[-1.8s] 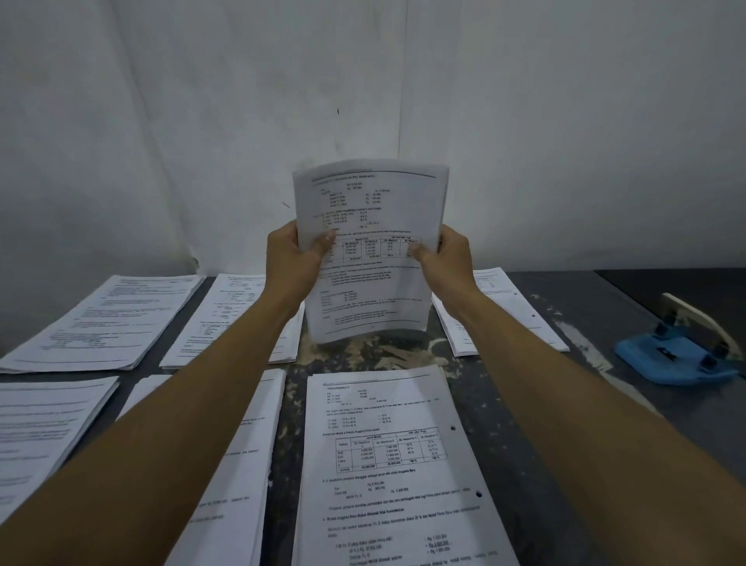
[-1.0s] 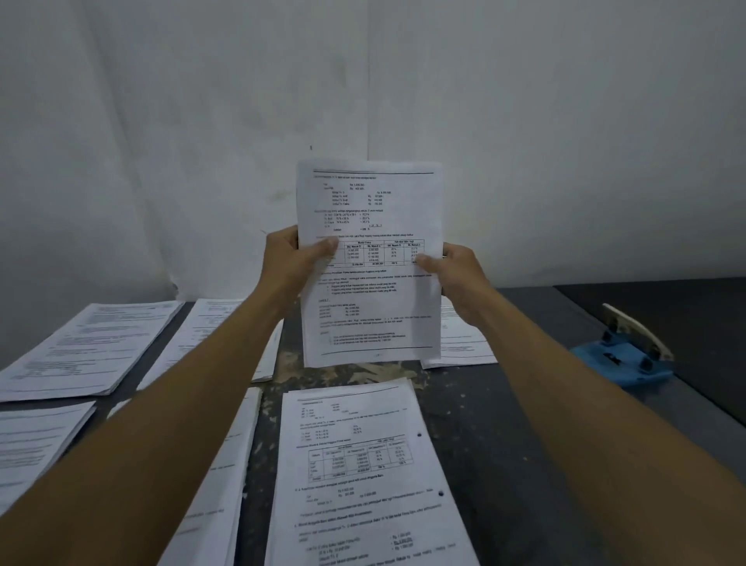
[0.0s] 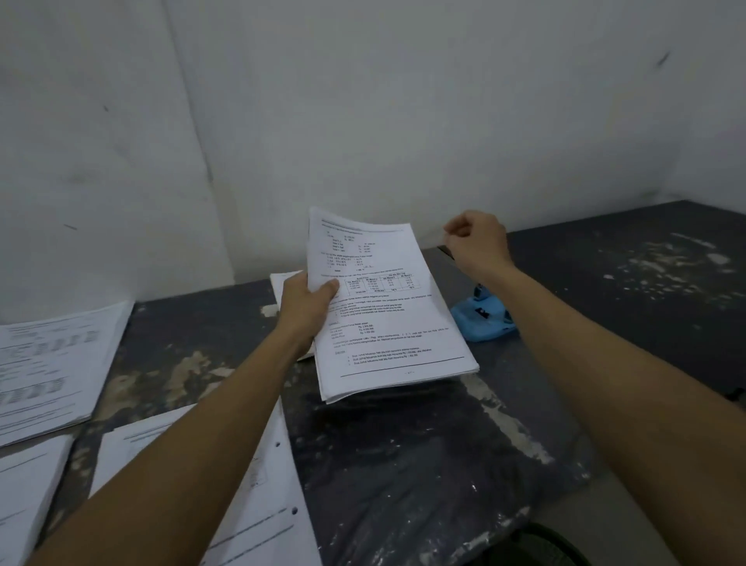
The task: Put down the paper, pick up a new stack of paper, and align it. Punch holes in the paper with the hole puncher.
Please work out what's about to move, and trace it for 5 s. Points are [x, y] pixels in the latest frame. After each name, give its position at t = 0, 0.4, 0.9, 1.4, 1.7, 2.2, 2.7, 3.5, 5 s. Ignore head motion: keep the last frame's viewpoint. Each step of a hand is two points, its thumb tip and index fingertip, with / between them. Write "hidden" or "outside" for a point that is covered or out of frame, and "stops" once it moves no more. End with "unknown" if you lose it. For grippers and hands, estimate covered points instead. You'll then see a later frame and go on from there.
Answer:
stack of printed paper: [379, 303] [426, 322] [455, 325] [460, 332] [459, 331] [453, 330] [451, 331] [455, 331] [220, 314]
blue hole punch: [484, 313] [497, 306] [504, 301] [503, 300] [502, 301] [497, 306] [496, 306] [495, 303] [493, 310]
left hand: [334, 280]/[334, 272] [383, 304]/[383, 293] [409, 306]/[406, 297] [417, 318]/[417, 308] [417, 315]/[416, 307] [418, 316]/[420, 307] [417, 315]/[417, 306] [417, 313]/[415, 305] [166, 293]/[165, 291]
right hand: [452, 237]/[445, 230] [472, 257]/[469, 264] [477, 264]/[464, 275] [473, 264]/[465, 272] [472, 263]/[466, 270] [470, 274]/[460, 277] [467, 283]/[459, 285] [460, 263]/[470, 271] [287, 297]/[284, 291]

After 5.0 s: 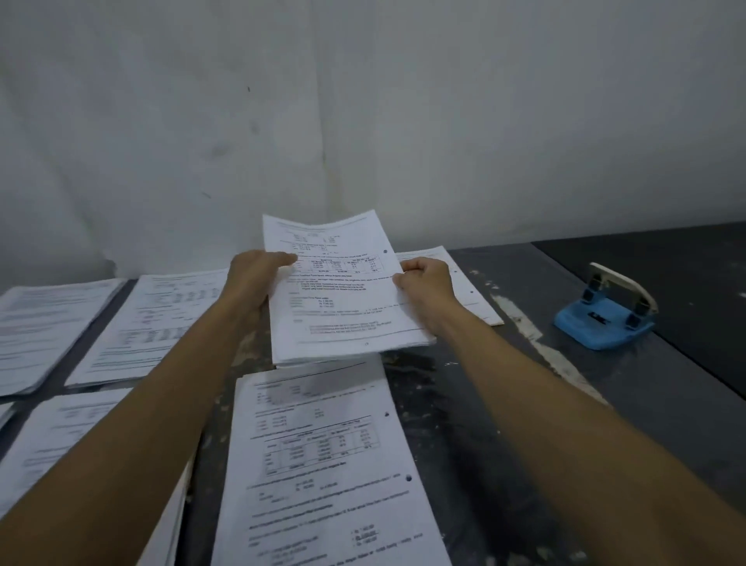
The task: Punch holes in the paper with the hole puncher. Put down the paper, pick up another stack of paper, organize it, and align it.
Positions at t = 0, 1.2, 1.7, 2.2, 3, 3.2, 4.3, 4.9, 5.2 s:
stack of printed paper: [338, 286] [303, 305] stops
stack of printed paper: [70, 438] [70, 438] [70, 438] [74, 536] [72, 539] [66, 532] [165, 361] [259, 383] [270, 409]
left hand: [297, 261]/[294, 260] [263, 307]/[255, 298] [212, 321]/[205, 309] [60, 455]/[41, 439] [81, 461]/[18, 454] [60, 457]/[6, 454] [71, 324]/[78, 307] [163, 334]/[153, 319] [190, 368]/[178, 337]
right hand: [396, 277]/[395, 271] [346, 294]/[354, 287] [278, 320]/[283, 315] [170, 428]/[182, 421] [103, 474]/[124, 433] [95, 482]/[112, 442] [239, 319]/[259, 287] [335, 328]/[344, 304] [350, 359]/[357, 334]

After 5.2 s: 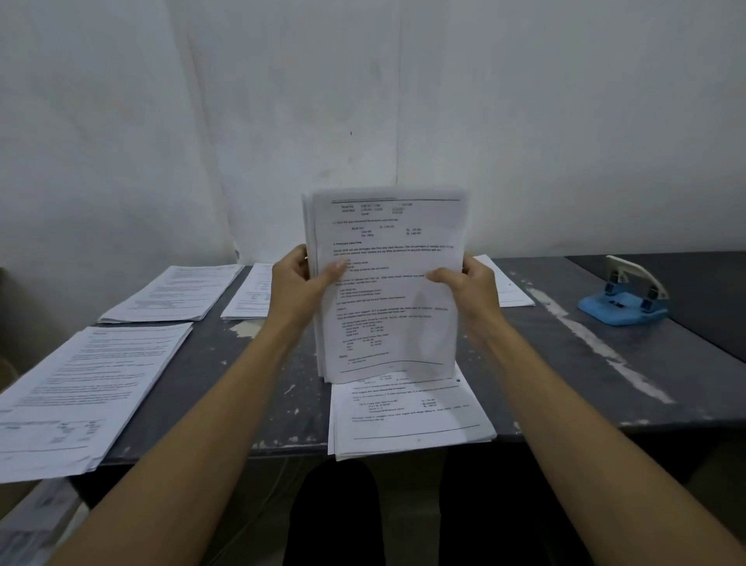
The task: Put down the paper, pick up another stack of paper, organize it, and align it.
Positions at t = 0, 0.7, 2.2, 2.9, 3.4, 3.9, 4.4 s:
stack of printed paper: [387, 285] [385, 282] [380, 279] [490, 227] [530, 277] [557, 309] [566, 321]
left hand: [346, 261]/[333, 252] [361, 267]/[349, 257] [362, 271]/[348, 260] [474, 224]/[462, 215] [518, 261]/[509, 252] [545, 292]/[536, 283] [557, 302]/[535, 299]
right hand: [428, 274]/[431, 263] [417, 269]/[425, 265] [426, 287]/[426, 279] [545, 232]/[540, 226] [586, 269]/[587, 280] [621, 299]/[634, 302] [663, 347]/[637, 313]

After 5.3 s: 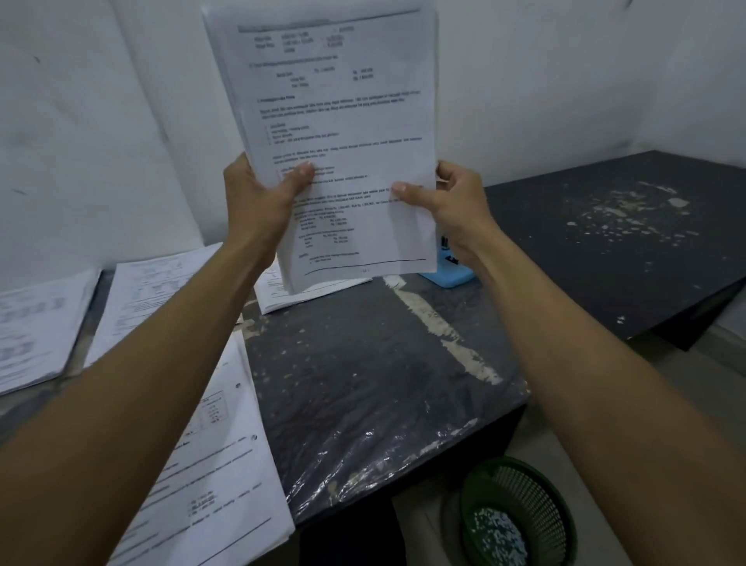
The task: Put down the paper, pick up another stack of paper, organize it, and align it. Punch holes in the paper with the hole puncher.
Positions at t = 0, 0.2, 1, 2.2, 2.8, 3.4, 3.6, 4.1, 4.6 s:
stack of printed paper: [340, 152] [348, 185] [352, 229] [411, 273] [420, 272] [427, 263] [431, 259] [432, 264] [425, 268]
blue hole punch: [450, 268] [450, 268] [450, 268] [450, 268] [468, 244] stops
left hand: [312, 165]/[294, 152] [319, 191]/[303, 178] [327, 241]/[314, 230] [385, 276]/[376, 263] [392, 274]/[387, 263] [399, 256]/[381, 247] [405, 253]/[388, 245] [402, 261]/[397, 246] [401, 266]/[389, 253]
right hand: [396, 191]/[407, 179] [395, 215]/[406, 200] [397, 270]/[399, 257] [456, 205]/[456, 214] [453, 213]/[455, 230] [435, 224]/[442, 227] [437, 224]/[442, 228] [443, 234]/[454, 205] [475, 274]/[487, 245]

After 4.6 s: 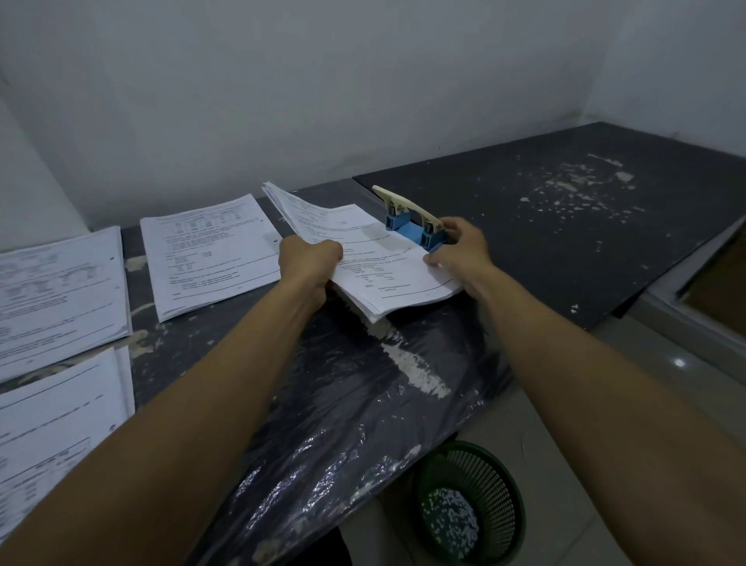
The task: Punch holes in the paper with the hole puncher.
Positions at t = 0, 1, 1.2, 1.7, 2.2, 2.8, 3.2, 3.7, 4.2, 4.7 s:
stack of printed paper: [366, 256] [373, 266] [373, 264] [374, 263] [371, 264] [364, 265] [365, 266] [375, 264] [344, 263] [254, 241]
blue hole punch: [414, 224] [415, 224] [417, 227] [419, 232] [411, 231] [423, 233] [422, 231] [418, 228] [416, 241] [393, 235]
left hand: [337, 254]/[322, 238] [342, 268]/[337, 250] [343, 265]/[339, 246] [343, 267]/[341, 245] [344, 267]/[344, 245] [343, 270]/[343, 247] [341, 268]/[342, 247] [341, 269]/[340, 248] [308, 262]/[305, 238] [181, 245]/[165, 219]
right hand: [423, 260]/[436, 226] [388, 163]/[389, 180] [374, 181]/[377, 195] [366, 187]/[363, 190] [368, 204]/[367, 196] [367, 246]/[363, 216] [363, 239]/[362, 214] [371, 189]/[376, 196] [373, 189]/[369, 196] [263, 198]/[281, 184]

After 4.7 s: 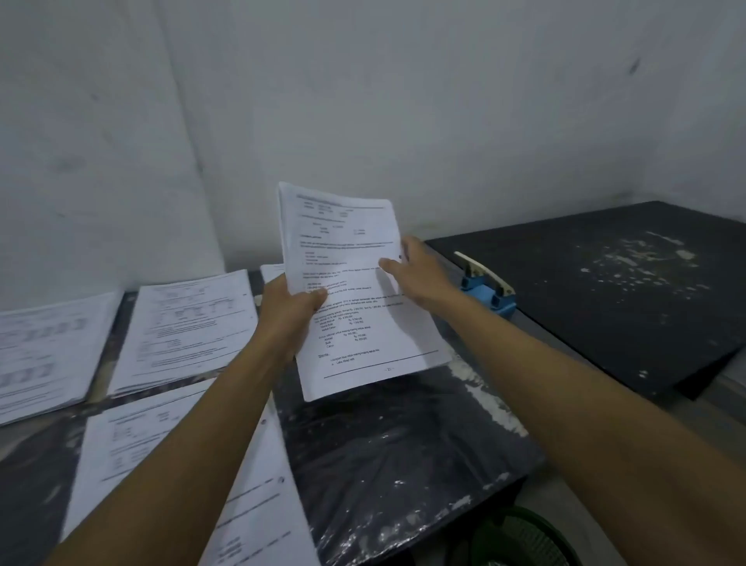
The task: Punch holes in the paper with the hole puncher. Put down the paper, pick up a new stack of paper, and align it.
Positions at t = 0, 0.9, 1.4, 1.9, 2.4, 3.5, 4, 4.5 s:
stack of printed paper: [353, 289] [6, 400] outside outside outside stops
stack of printed paper: [49, 354] [49, 354] [49, 354] [49, 354] [45, 355] [15, 253] outside outside
left hand: [326, 290]/[318, 271] outside outside outside outside outside outside outside
right hand: [382, 259]/[392, 249] [80, 401]/[89, 406] outside outside [52, 369]/[50, 368] [49, 324]/[43, 299] [9, 284]/[11, 277] [15, 278]/[8, 278]

